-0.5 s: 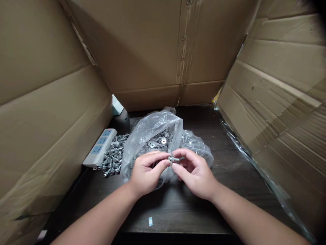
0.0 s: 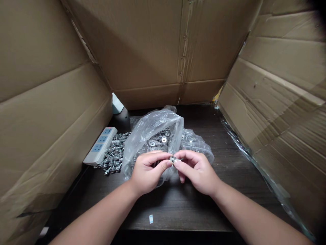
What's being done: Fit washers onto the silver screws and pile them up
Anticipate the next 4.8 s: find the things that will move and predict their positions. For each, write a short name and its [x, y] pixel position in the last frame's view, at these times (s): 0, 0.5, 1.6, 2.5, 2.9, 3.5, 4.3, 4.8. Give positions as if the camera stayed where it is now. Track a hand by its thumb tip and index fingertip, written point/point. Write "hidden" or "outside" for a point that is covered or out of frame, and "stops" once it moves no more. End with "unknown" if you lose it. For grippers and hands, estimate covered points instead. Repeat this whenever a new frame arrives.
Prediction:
silver screw with washers: [174, 160] [173, 158] [173, 159] [175, 162] [177, 164] [178, 169] [178, 167] [139, 140]
left hand: [172, 163]/[175, 159] [172, 160]/[175, 157] [173, 161]/[176, 159] [174, 166]/[179, 162] [174, 168]/[183, 163] [174, 174]/[183, 167] [174, 172]/[185, 165] [135, 148]/[136, 142]
right hand: [174, 162]/[173, 164] [175, 157]/[174, 160] [175, 161]/[174, 162] [177, 159]/[177, 171] [175, 156]/[178, 172] [173, 163]/[184, 176] [174, 157]/[182, 173] [177, 153]/[179, 171]

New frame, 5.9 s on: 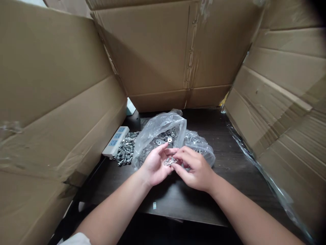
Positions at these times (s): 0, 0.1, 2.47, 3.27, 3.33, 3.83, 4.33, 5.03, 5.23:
silver screw: hidden hidden [160, 145] [163, 143] [163, 143] [162, 156] [165, 152] [176, 152] [176, 152]
small silver washer: hidden hidden hidden [166, 140] [168, 139] [159, 156] [162, 152] hidden hidden
left hand: [170, 143]/[178, 150] [168, 144]/[177, 149] [158, 150]/[160, 146] [162, 144]/[161, 142] [161, 144]/[161, 142] [157, 158]/[160, 155] [161, 154]/[162, 150] [176, 155]/[175, 152] [175, 154]/[175, 152]
right hand: [175, 165]/[171, 162] [174, 167]/[169, 164] [156, 146]/[155, 147] [173, 144]/[166, 139] [177, 139]/[170, 135] unknown

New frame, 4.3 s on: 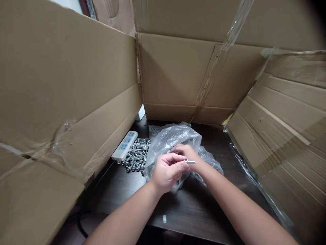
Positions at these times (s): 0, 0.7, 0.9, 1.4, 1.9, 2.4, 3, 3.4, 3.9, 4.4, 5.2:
silver screw: [190, 162] [194, 163] [195, 163] [193, 164] [195, 164] [195, 165] [199, 168] [195, 164] [198, 166] stops
flat silver washer: hidden [197, 163] [197, 163] [195, 165] [196, 164] [197, 165] [201, 169] [197, 165] [199, 166] stops
left hand: [188, 163]/[185, 160] [195, 166]/[192, 163] [194, 165]/[193, 163] [193, 165]/[194, 164] [194, 164]/[193, 166] [194, 167]/[197, 166] [196, 172]/[201, 169] [195, 166]/[194, 162] [196, 168]/[197, 165] stops
right hand: [171, 158]/[173, 158] [199, 167]/[196, 162] [199, 167]/[196, 163] [198, 164]/[193, 165] [200, 165]/[196, 163] [200, 161]/[195, 166] [205, 157]/[202, 177] [201, 168]/[195, 164] [210, 157]/[196, 167] [201, 161]/[202, 176] [201, 162]/[200, 176]

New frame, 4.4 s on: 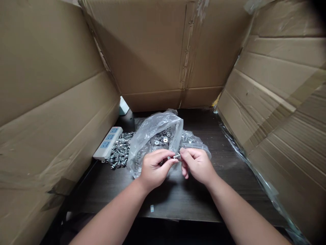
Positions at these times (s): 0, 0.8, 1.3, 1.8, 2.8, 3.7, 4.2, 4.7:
right hand: [180, 150]/[183, 165] [180, 151]/[181, 165] [179, 158]/[177, 153] [180, 153]/[181, 165] [184, 145]/[179, 164] [180, 150]/[180, 166] [178, 158]/[177, 153] [183, 146]/[182, 162]

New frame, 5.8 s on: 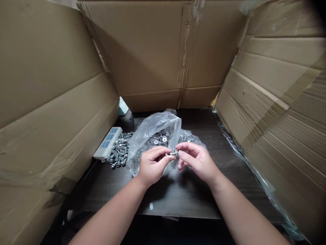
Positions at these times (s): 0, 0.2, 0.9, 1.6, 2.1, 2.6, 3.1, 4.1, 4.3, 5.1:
left hand: [174, 156]/[173, 155] [174, 156]/[173, 155] [173, 155]/[172, 154] [175, 157]/[176, 154] [177, 151]/[178, 149] [174, 158]/[176, 155] [173, 152]/[174, 152] stops
right hand: [179, 153]/[176, 150] [176, 157]/[175, 153] [177, 156]/[175, 151] [178, 149]/[181, 162] [182, 151]/[179, 146] [176, 150]/[176, 161] [176, 151]/[174, 148] [176, 150]/[174, 148] [174, 154]/[173, 148] [179, 146]/[174, 153]

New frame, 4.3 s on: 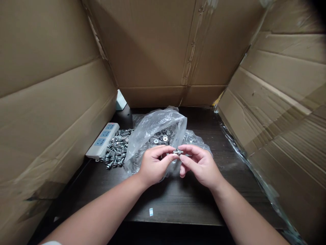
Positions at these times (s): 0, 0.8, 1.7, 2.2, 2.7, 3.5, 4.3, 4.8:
flat silver washer: [179, 152] [179, 154] [182, 158] [179, 154] [180, 155] [179, 153] [179, 153] [180, 157]
left hand: [178, 155]/[178, 154] [178, 156]/[178, 155] [179, 161]/[182, 159] [179, 157]/[179, 155] [180, 159]/[181, 154] [177, 157]/[182, 154] [177, 156]/[181, 154] [179, 160]/[184, 157]
right hand: [180, 157]/[178, 150] [185, 147]/[179, 155] [184, 148]/[184, 164] [181, 158]/[178, 153] [182, 156]/[179, 154] [182, 157]/[179, 151] [184, 152]/[180, 151] [183, 154]/[182, 163]

